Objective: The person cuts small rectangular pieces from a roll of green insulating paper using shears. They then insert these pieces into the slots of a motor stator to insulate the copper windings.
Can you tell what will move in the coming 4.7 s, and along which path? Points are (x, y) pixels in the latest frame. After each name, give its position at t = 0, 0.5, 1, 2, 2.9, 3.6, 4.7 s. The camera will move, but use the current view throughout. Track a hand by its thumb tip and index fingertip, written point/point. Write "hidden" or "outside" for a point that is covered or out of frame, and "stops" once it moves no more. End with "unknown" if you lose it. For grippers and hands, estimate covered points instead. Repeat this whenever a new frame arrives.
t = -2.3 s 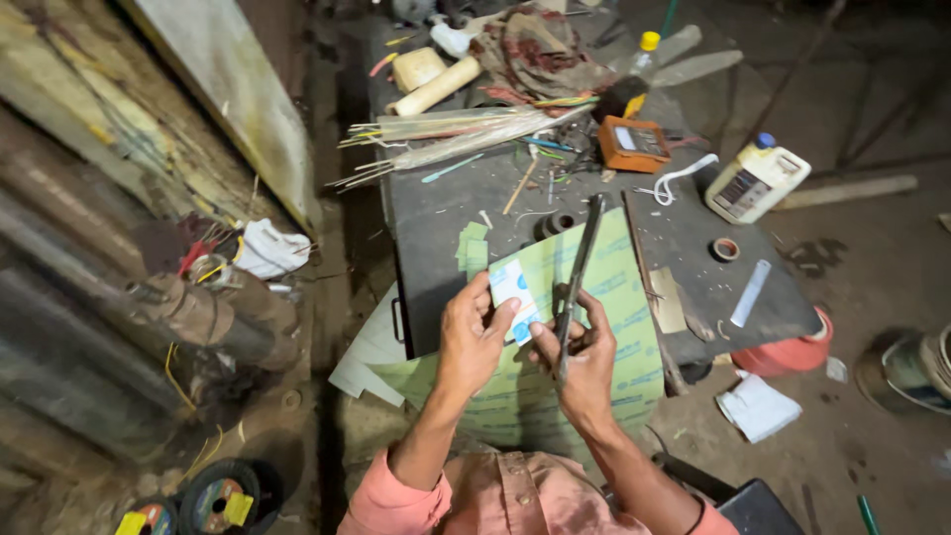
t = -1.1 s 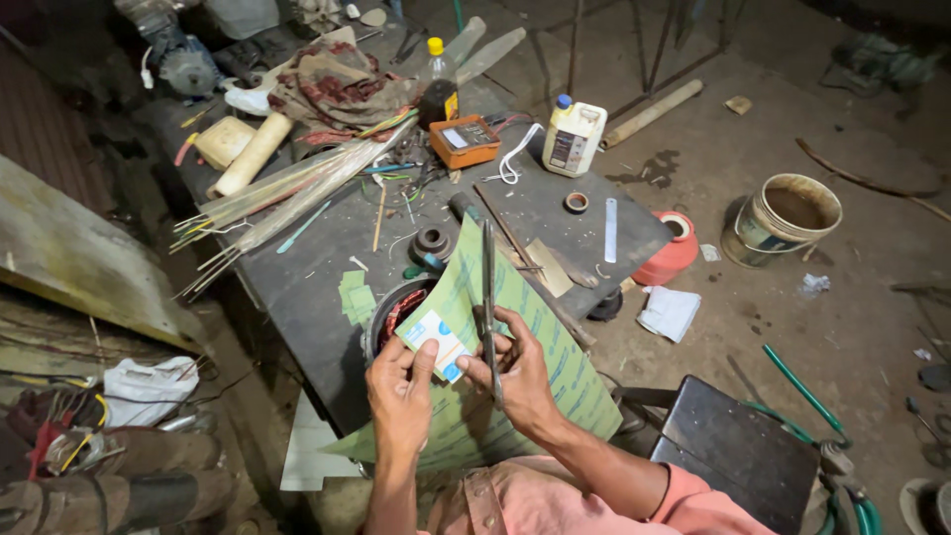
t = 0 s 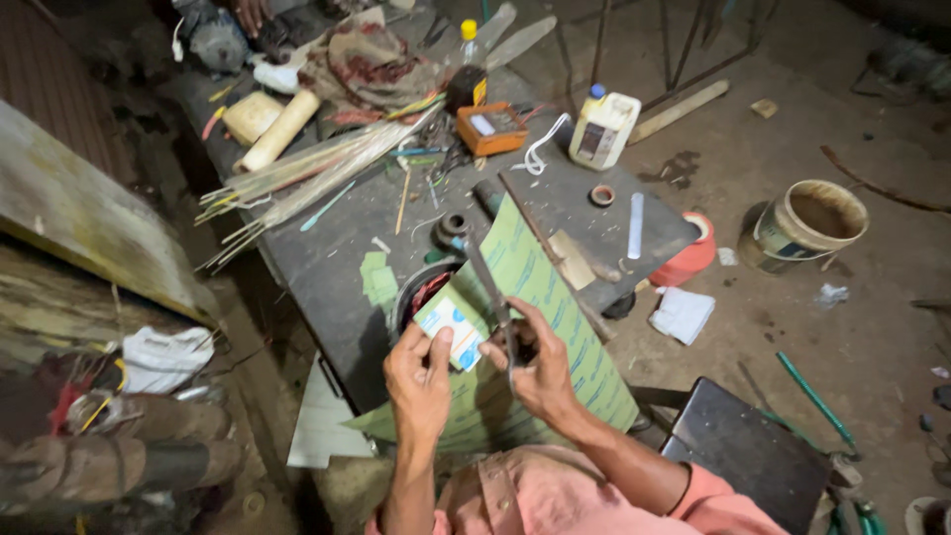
large metal shears: (496, 305) (500, 309) (560, 342) (514, 300) (516, 300) (523, 304) (523, 289)
white and blue template card: (452, 333) (451, 335) (454, 335) (446, 340) (440, 339) (449, 337) (450, 310)
left hand: (448, 328)/(452, 319) (447, 333)/(449, 320) (450, 332)/(454, 320) (444, 336)/(445, 330) (435, 337)/(440, 324) (448, 337)/(448, 341) (447, 307)/(447, 298)
right hand: (481, 349)/(507, 298) (477, 350)/(503, 303) (554, 293)/(603, 281) (481, 349)/(496, 308) (473, 351)/(495, 308) (477, 350)/(503, 308) (480, 324)/(506, 288)

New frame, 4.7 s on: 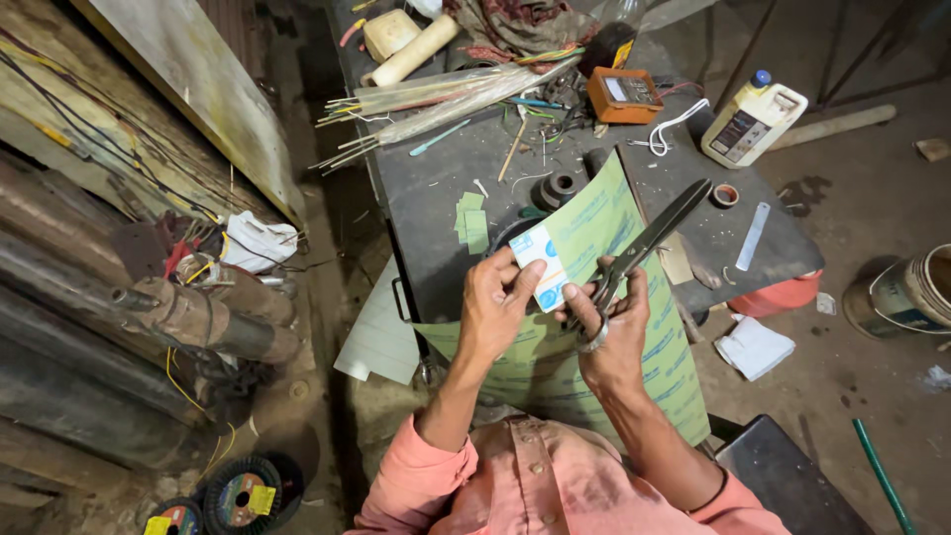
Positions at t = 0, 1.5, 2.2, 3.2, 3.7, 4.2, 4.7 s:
large metal shears: (621, 267) (616, 269) (602, 270) (555, 365) (573, 346) (562, 320) (560, 316)
white and blue template card: (541, 267) (534, 272) (513, 276) (459, 262) (486, 262) (487, 254) (493, 250)
large green insulating paper sheet: (587, 312) (592, 308) (603, 308) (580, 294) (594, 278) (597, 268) (599, 270)
left hand: (541, 264)/(541, 255) (531, 270)/(534, 264) (519, 294)/(510, 257) (468, 281)/(448, 238) (497, 282)/(474, 246) (500, 274)/(475, 232) (506, 270)/(485, 226)
right hand: (567, 289)/(602, 262) (558, 296)/(594, 266) (540, 298)/(574, 272) (560, 415)/(546, 365) (591, 389)/(559, 352) (574, 365)/(550, 328) (566, 362)/(553, 325)

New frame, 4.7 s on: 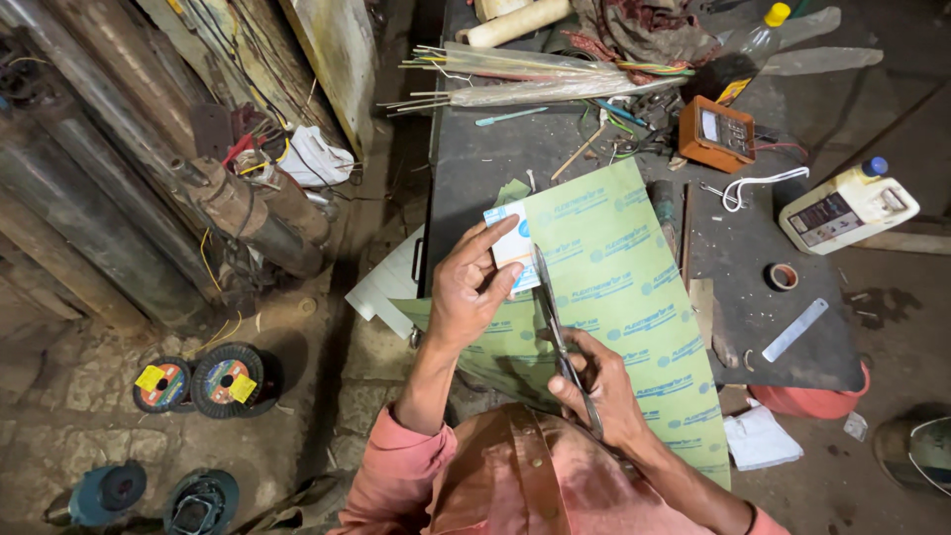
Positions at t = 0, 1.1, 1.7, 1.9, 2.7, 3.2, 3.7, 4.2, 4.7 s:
large metal shears: (557, 334) (552, 323) (550, 313) (550, 307) (598, 281) (611, 278) (652, 322) (702, 397) (660, 393)
white and blue template card: (513, 245) (515, 251) (515, 255) (517, 255) (548, 315) (556, 314) (585, 356) (620, 414) (583, 413)
large green insulating paper sheet: (612, 305) (607, 307) (608, 299) (610, 302) (653, 355) (653, 355) (624, 341) (642, 371) (594, 391)
small green paper rectangle: hidden hidden hidden hidden (512, 294) (511, 171) stops
left hand: (519, 269)/(513, 219) (520, 275)/(514, 223) (519, 280)/(513, 226) (523, 280)/(515, 226) (524, 308)/(525, 288) (499, 163)/(474, 147) (565, 302)/(558, 263) (599, 359)/(598, 340) (552, 351)/(554, 340)
right hand: (545, 381)/(549, 340) (541, 369)/(558, 320) (552, 359)/(558, 307) (532, 347)/(556, 303) (553, 325)/(570, 289) (562, 322)/(579, 290) (595, 368)/(614, 327) (624, 426)/(664, 383) (586, 426)/(624, 382)

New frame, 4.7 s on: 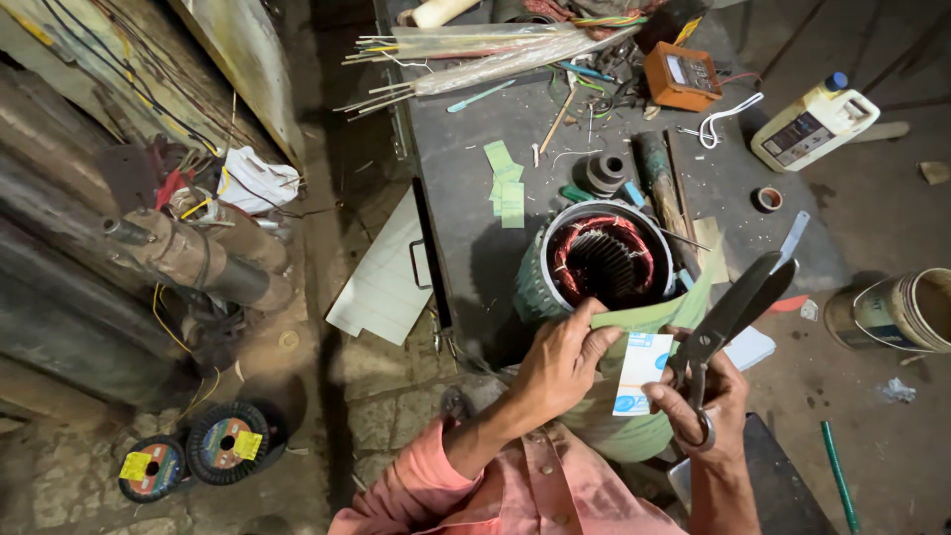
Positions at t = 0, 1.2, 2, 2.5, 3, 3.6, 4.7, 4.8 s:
large metal shears: (710, 336) (582, 212) (617, 242) (619, 243) (622, 245) (640, 336) (616, 331) (613, 328)
white and blue template card: (642, 373) (569, 254) (555, 257) (556, 264) (558, 267) (558, 271) (550, 273) (549, 273)
large green insulating paper sheet: (639, 349) (614, 326) (610, 293) (606, 295) (609, 299) (621, 274) (621, 267) (619, 267)
left hand: (616, 325)/(609, 313) (570, 250)/(563, 239) (562, 267)/(547, 254) (561, 272)/(547, 260) (564, 278)/(563, 266) (564, 279)/(555, 257) (557, 281)/(557, 269) (556, 281)/(552, 270)
right hand: (651, 385)/(671, 334) (582, 261)/(586, 194) (597, 288)/(601, 240) (598, 289)/(603, 244) (599, 290)/(604, 244) (635, 379)/(623, 328) (626, 374)/(604, 323) (626, 374)/(603, 323)

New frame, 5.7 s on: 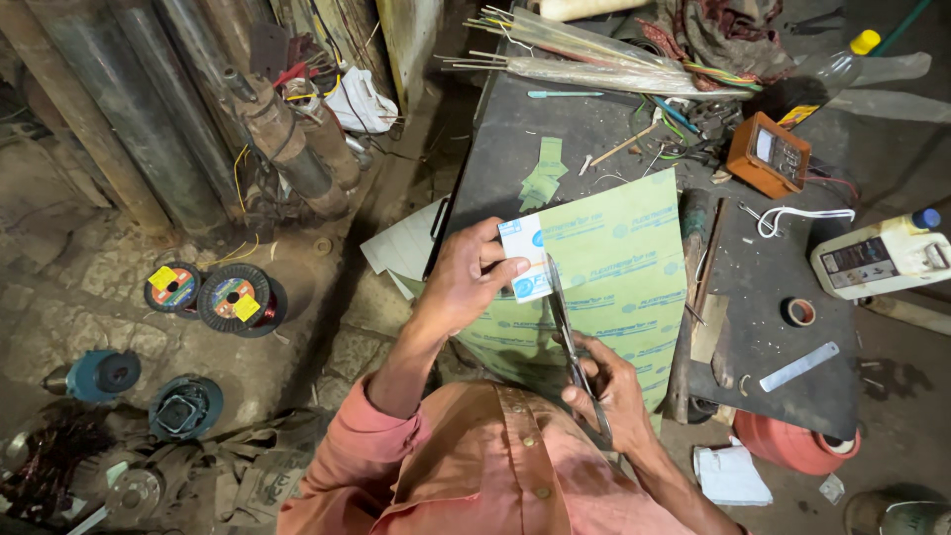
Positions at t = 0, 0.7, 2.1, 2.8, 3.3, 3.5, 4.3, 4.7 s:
large metal shears: (571, 345) (569, 343) (565, 309) (559, 292) (571, 294) (571, 292) (746, 442) (748, 399)
white and blue template card: (528, 257) (526, 256) (537, 265) (498, 201) (569, 172) stops
large green insulating paper sheet: (602, 282) (604, 284) (603, 291) (597, 303) (597, 303) (597, 303) (715, 190) (658, 14)
small green paper rectangle: hidden hidden hidden (508, 243) (566, 179) stops
left hand: (527, 264)/(521, 248) (526, 262)/(521, 244) (537, 273)/(539, 240) (496, 214)/(503, 199) (539, 211)/(532, 212) (514, 322)/(509, 310) (589, 17)/outside outside
right hand: (559, 390)/(565, 340) (550, 390)/(566, 337) (543, 354)/(573, 301) (551, 344)/(570, 298) (565, 348)/(580, 299) (568, 349)/(581, 299) outside/(757, 457) (682, 448)/(744, 403)

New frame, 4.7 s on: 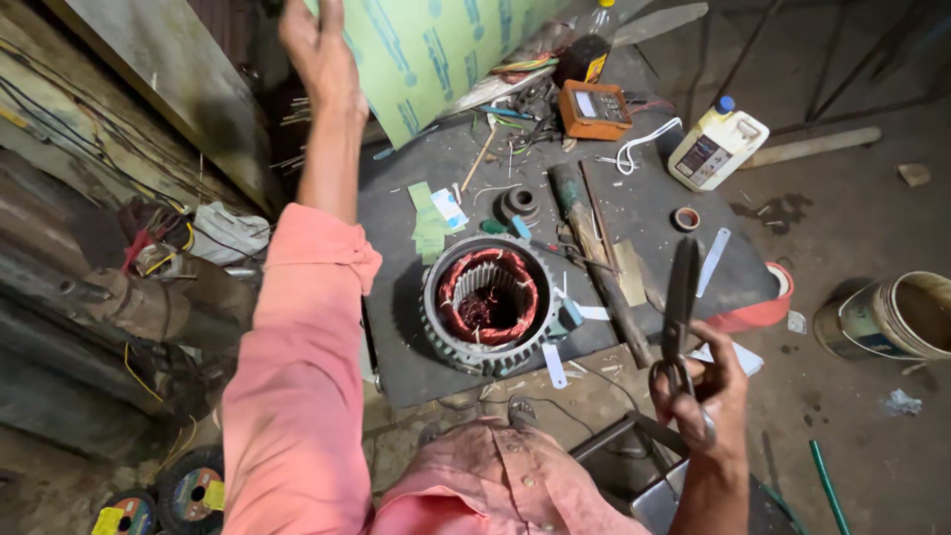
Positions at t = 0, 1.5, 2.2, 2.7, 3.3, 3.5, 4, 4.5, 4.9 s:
large metal shears: (678, 339) (542, 213) stops
large green insulating paper sheet: (438, 52) (432, 103) stops
small green paper rectangle: (421, 196) (430, 210) (486, 285) (522, 250) (517, 260) (511, 264) (506, 261) (512, 268) (509, 269)
left hand: outside (447, 229)/(440, 195) (490, 298)/(514, 281) (491, 266)/(491, 239) (500, 268)/(503, 260) (495, 272)/(498, 265) (492, 268)/(493, 243) stops
right hand: (662, 391)/(687, 321) (615, 304)/(635, 280) (506, 273)/(502, 247) (549, 264)/(554, 251) (546, 284)/(547, 274) (543, 286)/(541, 276) (532, 283)/(535, 273) (547, 295)/(539, 280) (540, 296)/(528, 277)

